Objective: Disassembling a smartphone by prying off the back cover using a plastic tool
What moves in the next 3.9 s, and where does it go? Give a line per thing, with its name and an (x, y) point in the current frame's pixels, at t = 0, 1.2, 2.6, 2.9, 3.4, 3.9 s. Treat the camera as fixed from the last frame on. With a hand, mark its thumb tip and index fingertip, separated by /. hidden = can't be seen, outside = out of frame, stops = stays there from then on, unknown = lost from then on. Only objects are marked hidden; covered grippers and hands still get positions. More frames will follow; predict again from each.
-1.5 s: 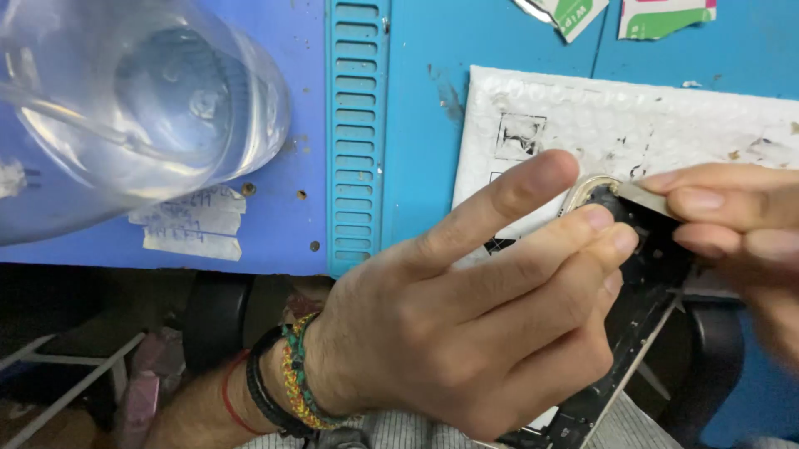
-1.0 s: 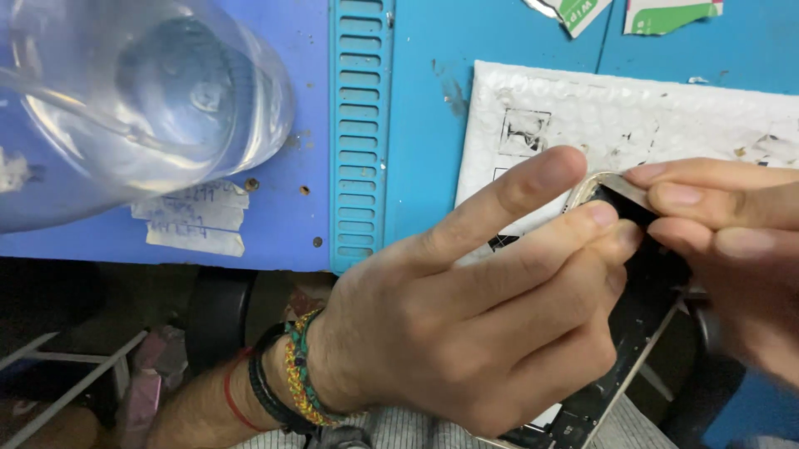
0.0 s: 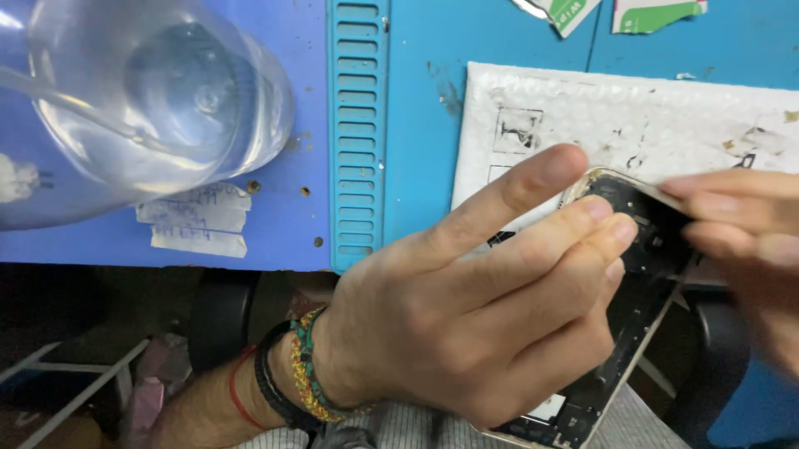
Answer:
black smartphone with gold frame: (589, 322) (546, 272) (574, 226) (563, 222) stops
thin flat gray pry blade: (665, 198) (679, 191) (735, 202) (733, 211) (711, 198) (737, 210)
left hand: (607, 297)/(594, 289) outside/(552, 382) (636, 266)/(628, 246) (606, 268)/(630, 236) (593, 264)/(628, 235) (599, 266)/(624, 241)
right hand: (731, 263)/(714, 226) (710, 228)/(701, 197) outside/(771, 195) outside/(762, 209) (793, 228)/(752, 201) outside/(764, 204)

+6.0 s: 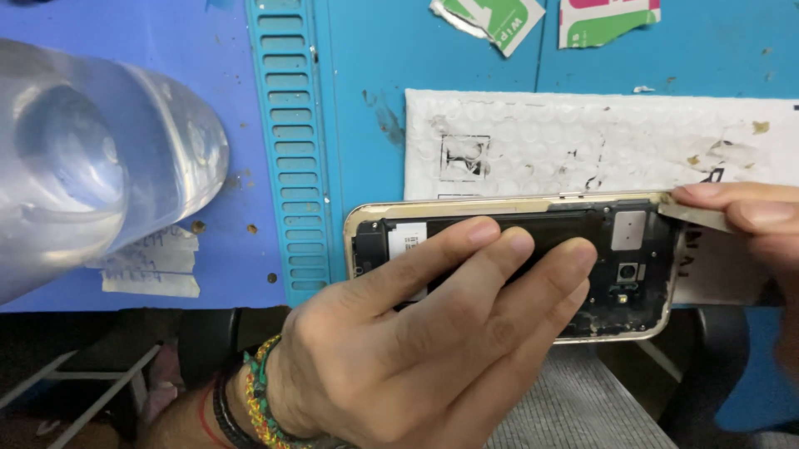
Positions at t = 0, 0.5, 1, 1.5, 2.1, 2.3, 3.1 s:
black smartphone with gold frame: (511, 268) (506, 272) (508, 276) (511, 288) (516, 294) (519, 300) (533, 303)
thin flat gray pry blade: hidden (688, 207) (685, 208) (679, 208) (682, 211) (681, 217) (662, 203)
left hand: (543, 318)/(579, 282) (539, 330)/(575, 285) (546, 334)/(579, 286) (536, 369)/(573, 299) (546, 372)/(576, 302) (554, 377)/(580, 305) (563, 378)/(595, 304)

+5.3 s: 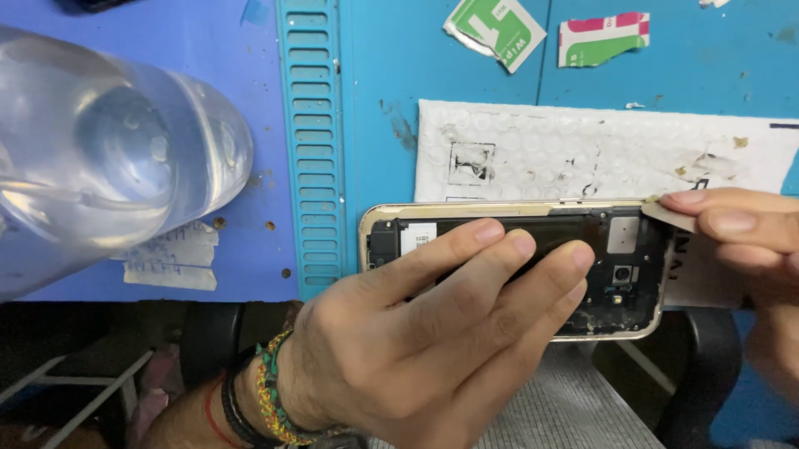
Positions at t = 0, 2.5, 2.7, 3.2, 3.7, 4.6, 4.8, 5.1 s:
black smartphone with gold frame: (513, 271) (528, 278) (522, 275) (516, 264) (514, 267) (506, 273) (508, 274) (511, 278)
thin flat gray pry blade: (673, 217) (743, 240) (727, 243) (703, 269) (704, 262) (691, 234) (708, 249) (705, 246)
left hand: (546, 326)/(577, 283) (552, 341)/(586, 293) (550, 322)/(584, 288) (547, 310)/(584, 276) (542, 314)/(577, 284) (541, 326)/(574, 284) (543, 331)/(573, 285) (543, 339)/(571, 290)
right hand: (757, 242)/(725, 230) outside/(773, 236) outside/(767, 257) (791, 352)/(727, 282) (781, 353)/(727, 287) (755, 328)/(758, 285) (777, 351)/(775, 311) (743, 334)/(750, 296)

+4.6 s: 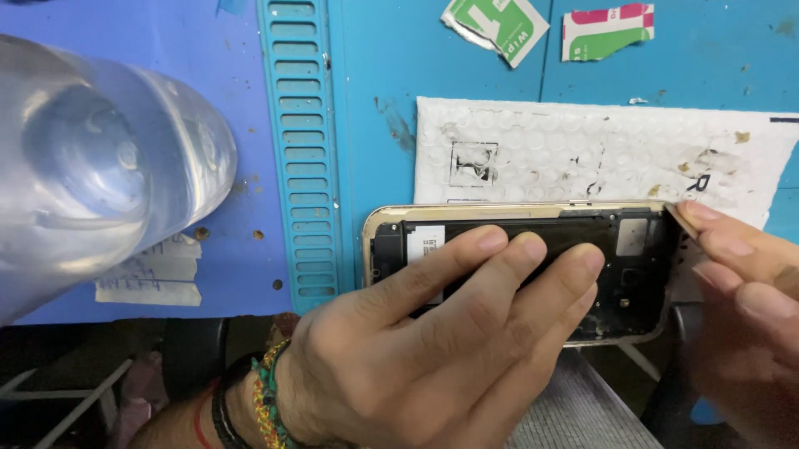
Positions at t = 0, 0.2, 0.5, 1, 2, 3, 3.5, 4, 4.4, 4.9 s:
black smartphone with gold frame: (517, 276) (519, 277) (523, 281) (520, 283) (521, 278) (532, 284) (572, 303) (565, 302) (564, 300) (555, 298)
thin flat gray pry blade: (685, 224) (703, 240) (702, 237) (688, 223) (700, 235) (742, 260) (697, 224) (680, 193) (689, 196) (687, 198)
left hand: (560, 333)/(587, 285) (563, 339)/(587, 285) (564, 347)/(585, 291) (566, 348)/(587, 294) (570, 342)/(589, 287) (574, 351)/(593, 290) (627, 372)/(637, 295) (633, 354)/(625, 296) (617, 375)/(626, 291) (616, 373)/(617, 292)
right hand: (750, 317)/(753, 274) (773, 339)/(771, 300) (740, 324)/(748, 286) (733, 328)/(770, 305) (739, 300)/(757, 305) (758, 302)/(748, 250) (732, 296)/(728, 239) (776, 238)/(739, 198) (729, 255)/(755, 260) (718, 259)/(754, 259)

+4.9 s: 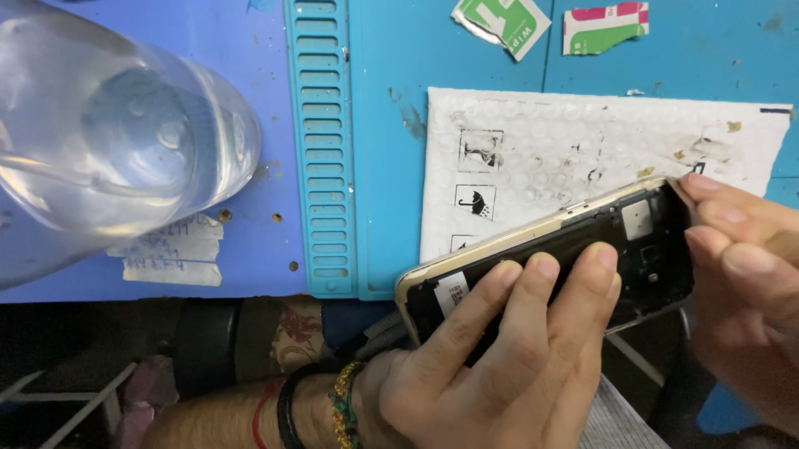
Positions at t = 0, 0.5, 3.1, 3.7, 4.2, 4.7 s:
black smartphone with gold frame: (552, 278) (561, 284) (589, 256) (582, 248) (568, 257) (561, 259)
thin flat gray pry blade: (682, 196) (684, 195) hidden hidden (711, 238) (694, 268)
left hand: (607, 342)/(610, 273) (618, 348)/(620, 286) (626, 314)/(639, 267) (616, 299)/(633, 259) (624, 327)/(630, 264) (611, 319)/(621, 260)
right hand: (713, 254)/(745, 252) (750, 262)/(705, 207) unknown

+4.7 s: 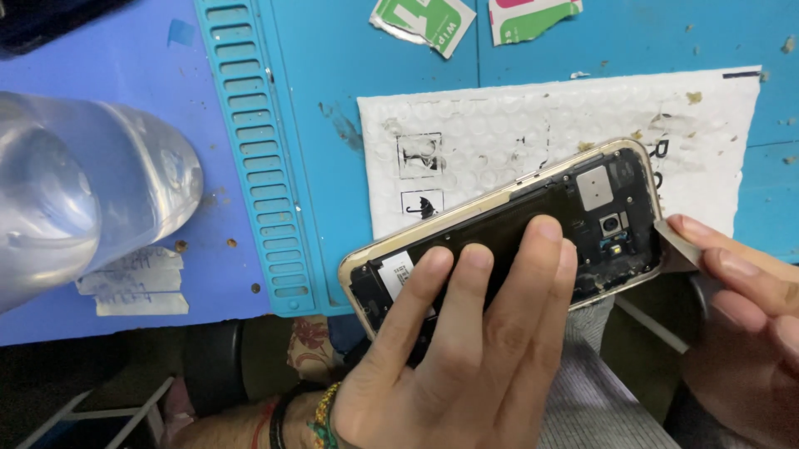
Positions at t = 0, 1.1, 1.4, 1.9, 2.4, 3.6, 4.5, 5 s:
black smartphone with gold frame: (504, 253) (513, 265) (511, 262) (513, 268) (510, 260) (507, 255) (502, 266) (505, 263)
thin flat gray pry blade: (682, 243) (685, 227) (676, 212) (677, 227) (665, 179) (654, 167) (674, 198) (668, 186)
left hand: (555, 312)/(566, 248) (560, 325)/(573, 257) (564, 318)/(570, 251) (558, 332)/(575, 254) (559, 319)/(572, 254) (549, 334)/(570, 262) (552, 319)/(561, 268) (536, 341)/(569, 271)
right hand: (751, 309)/(729, 274) (723, 299)/(768, 306) (723, 270)/(753, 284) (724, 284)/(760, 304) (701, 241)/(745, 255) (707, 228)/(741, 231) (736, 252)/(755, 258) (721, 245)/(736, 235)

